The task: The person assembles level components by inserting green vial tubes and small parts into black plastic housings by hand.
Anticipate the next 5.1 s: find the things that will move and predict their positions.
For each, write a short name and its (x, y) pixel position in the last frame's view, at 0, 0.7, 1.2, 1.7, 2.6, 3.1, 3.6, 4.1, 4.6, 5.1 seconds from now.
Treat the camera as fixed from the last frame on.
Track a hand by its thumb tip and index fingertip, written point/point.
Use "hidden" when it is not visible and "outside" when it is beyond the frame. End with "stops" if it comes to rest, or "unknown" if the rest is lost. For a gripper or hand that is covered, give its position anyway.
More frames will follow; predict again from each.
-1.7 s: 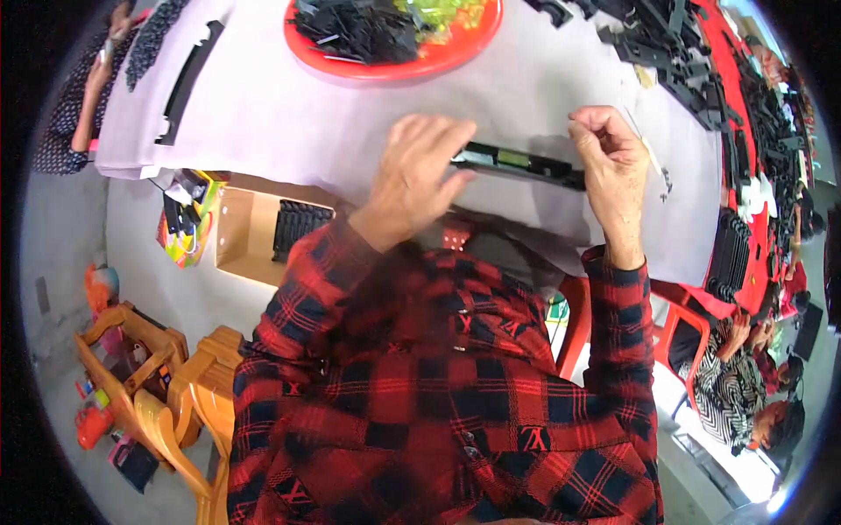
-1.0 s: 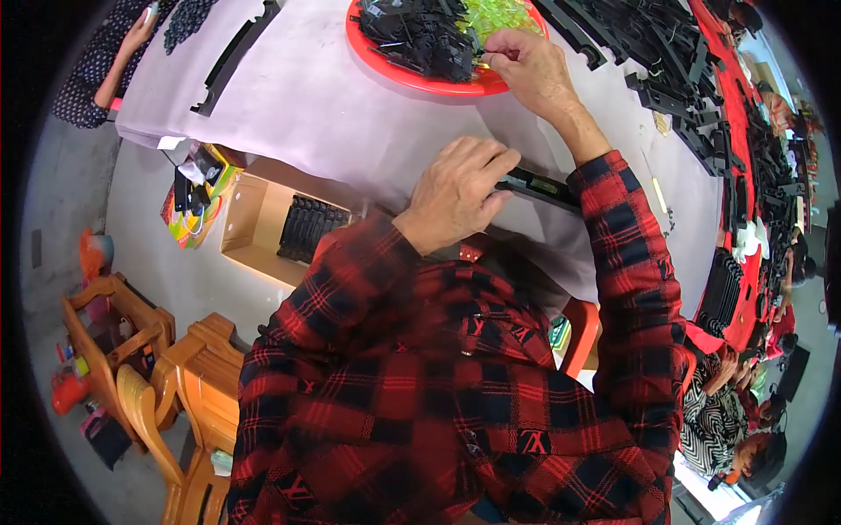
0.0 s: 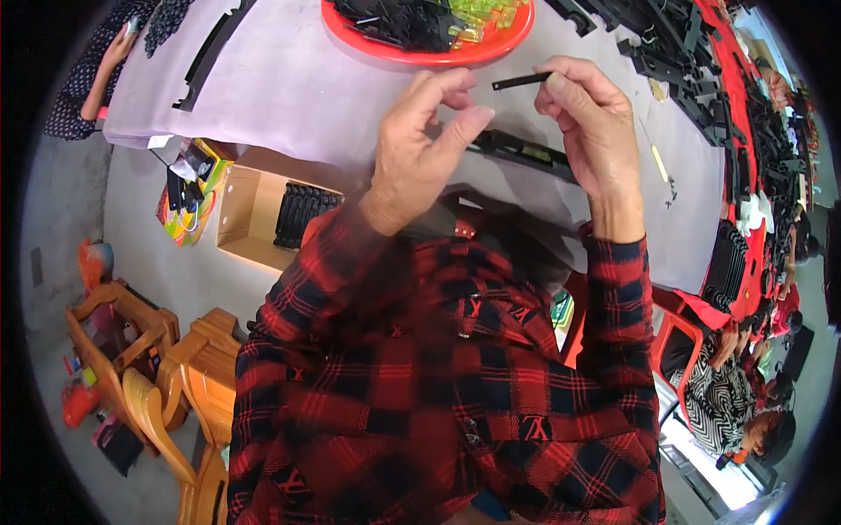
small black plastic cover strip: (522, 80) (522, 153) (558, 172) (540, 164) (540, 167) (543, 165) (542, 162) (543, 164) (544, 161) (527, 166)
left hand: (492, 123)/(474, 84) (508, 165)/(511, 146) (499, 166)/(508, 118) (501, 176)/(509, 144) (504, 184)/(515, 146) (504, 178)/(529, 156) (497, 179)/(525, 166) stops
right hand: (549, 81)/(538, 67) (533, 158)/(533, 148) (580, 175)/(576, 177) (565, 165)/(562, 170) (564, 165)/(564, 173) (569, 164)/(568, 171) (565, 163)/(563, 168) (555, 176)/(558, 167) (558, 183)/(580, 158) (539, 185)/(532, 165)

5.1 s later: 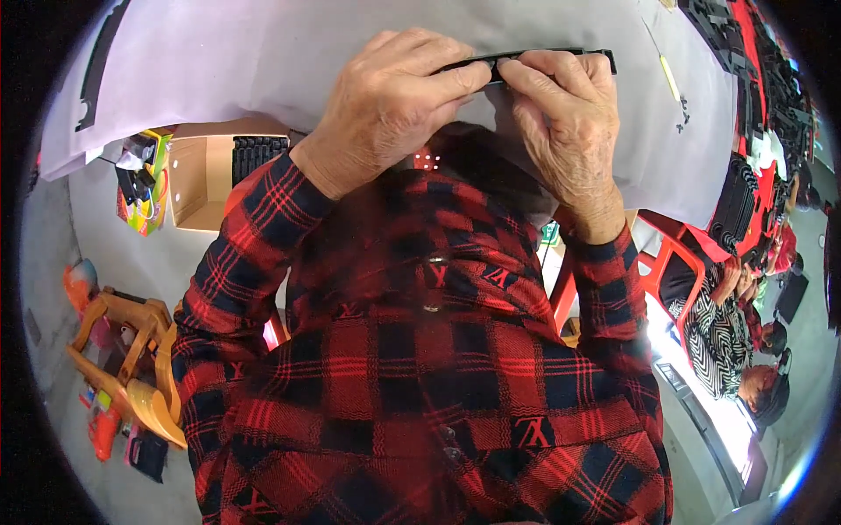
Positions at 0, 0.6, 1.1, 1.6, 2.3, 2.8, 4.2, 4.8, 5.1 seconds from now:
left hand: (459, 93)/(487, 69) (457, 98)/(486, 75) (451, 91)/(483, 69) (452, 99)/(481, 73) (451, 97)/(483, 77) (474, 60)/(466, 37) (478, 58)/(470, 50) stops
right hand: (516, 97)/(504, 71) (528, 98)/(503, 70) (526, 91)/(498, 69) (532, 91)/(504, 69) (534, 96)/(503, 75) (536, 97)/(498, 69) (503, 104)/(499, 83) stops

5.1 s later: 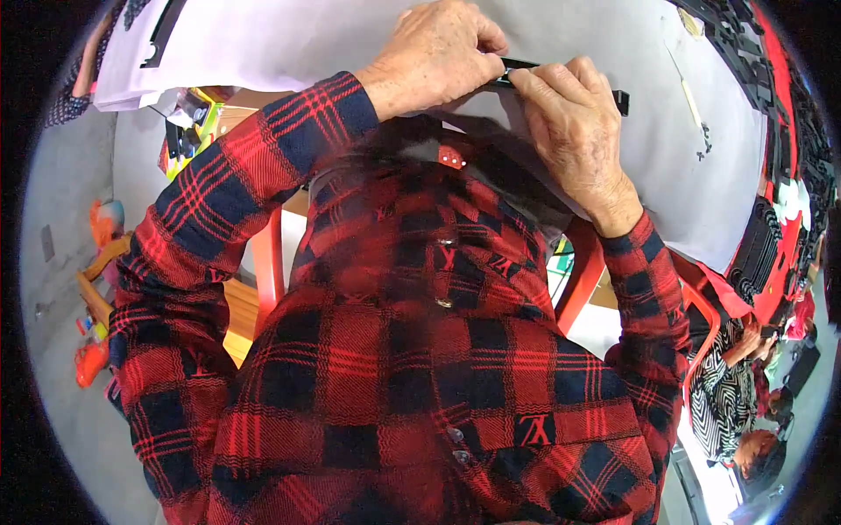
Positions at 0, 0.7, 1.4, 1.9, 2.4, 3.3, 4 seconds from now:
long black plastic level housing: (507, 72) (507, 72) (512, 71) (548, 84) (540, 80) stops
small black plastic cover strip: (507, 75) (512, 72) (516, 69) (561, 88) (552, 89) stops
left hand: (493, 62)/(493, 54) (486, 64)/(487, 58) (493, 53)/(498, 41) (501, 89)/(535, 85) (507, 108)/(541, 94) stops
right hand: (522, 104)/(516, 81) (533, 101)/(509, 74) (547, 104)/(537, 76) (587, 123)/(590, 107) (562, 117)/(565, 91) (560, 120)/(563, 99) (563, 123)/(563, 102)

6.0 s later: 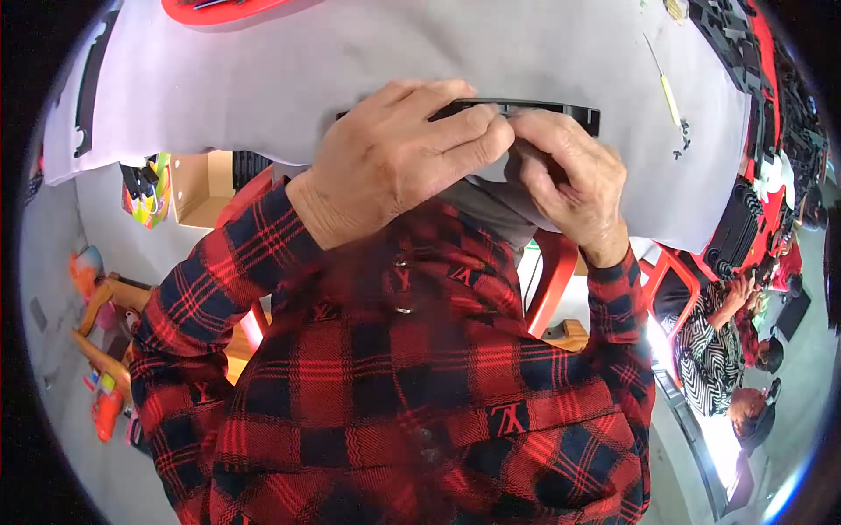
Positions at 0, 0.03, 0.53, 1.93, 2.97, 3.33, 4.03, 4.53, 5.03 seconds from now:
right hand: (532, 149)/(519, 124) (533, 148)/(521, 124) (557, 98)/(568, 78) (530, 112)/(525, 102) (530, 111)/(519, 101) (526, 109)/(520, 102) (521, 109)/(518, 100) (527, 109)/(520, 102) (532, 103)/(520, 92)

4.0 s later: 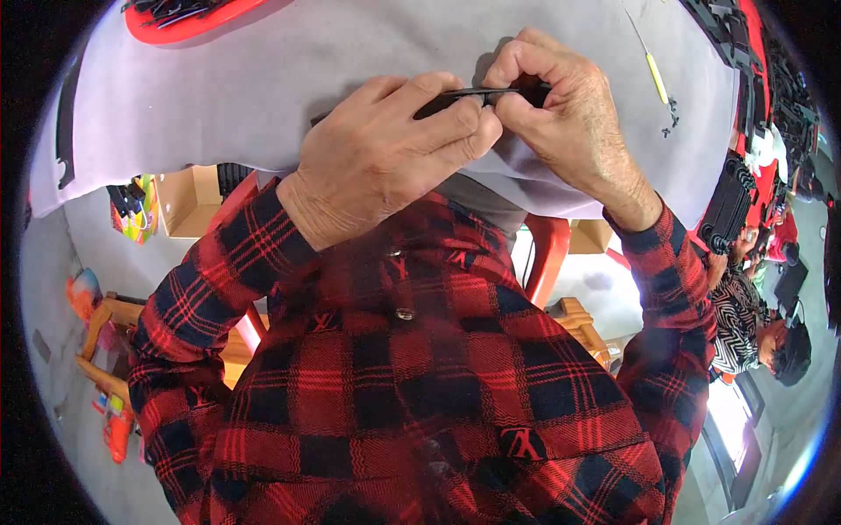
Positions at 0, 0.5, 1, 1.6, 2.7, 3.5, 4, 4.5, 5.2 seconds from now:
small black plastic cover strip: (491, 101) (489, 100) (495, 97) (463, 97) (470, 96) stops
left hand: (448, 155)/(488, 124) (443, 153)/(488, 118) (438, 133)/(483, 111) (373, 133)/(395, 78) (413, 144)/(415, 101) (448, 98)/(448, 80) stops
right hand: (503, 97)/(499, 88) (509, 96)/(502, 90) (514, 90)/(501, 79) (524, 132)/(537, 102) (493, 130)/(497, 85) (494, 131)/(496, 83) (505, 134)/(496, 80) (514, 130)/(492, 84) (496, 82)/(487, 79)

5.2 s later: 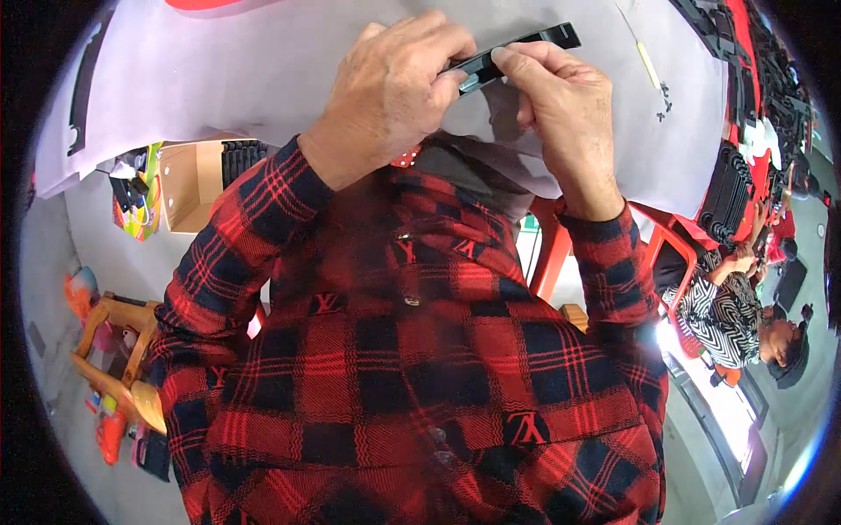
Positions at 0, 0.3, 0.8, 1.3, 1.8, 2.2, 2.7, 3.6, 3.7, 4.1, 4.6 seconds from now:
long black plastic level housing: (474, 71) (477, 68) (475, 66) (473, 72) (477, 75) (482, 69) (486, 65) (489, 53) (488, 52) (495, 58) (495, 56)
small black plastic cover strip: (482, 70) (486, 72) (484, 70) (485, 73) (487, 74) (485, 73) (488, 72) (500, 65) stops
left hand: (456, 72)/(461, 58) (460, 71)/(469, 55) (462, 67)/(467, 53) (444, 81)/(469, 53) (452, 77)/(473, 54) (452, 76)/(468, 60) (449, 80)/(462, 64) (446, 84)/(489, 63) (445, 88)/(485, 63) (457, 89)/(487, 71) (450, 93)/(500, 66)
right hand: (503, 60)/(494, 60) (504, 56)/(501, 56) (509, 56)/(506, 56) (508, 54)/(506, 57) (508, 57)/(504, 60) (505, 58)/(503, 59) (507, 56)/(504, 57) (513, 54)/(510, 59) (512, 52)/(511, 58) (533, 49)/(547, 33) (521, 52)/(517, 44)

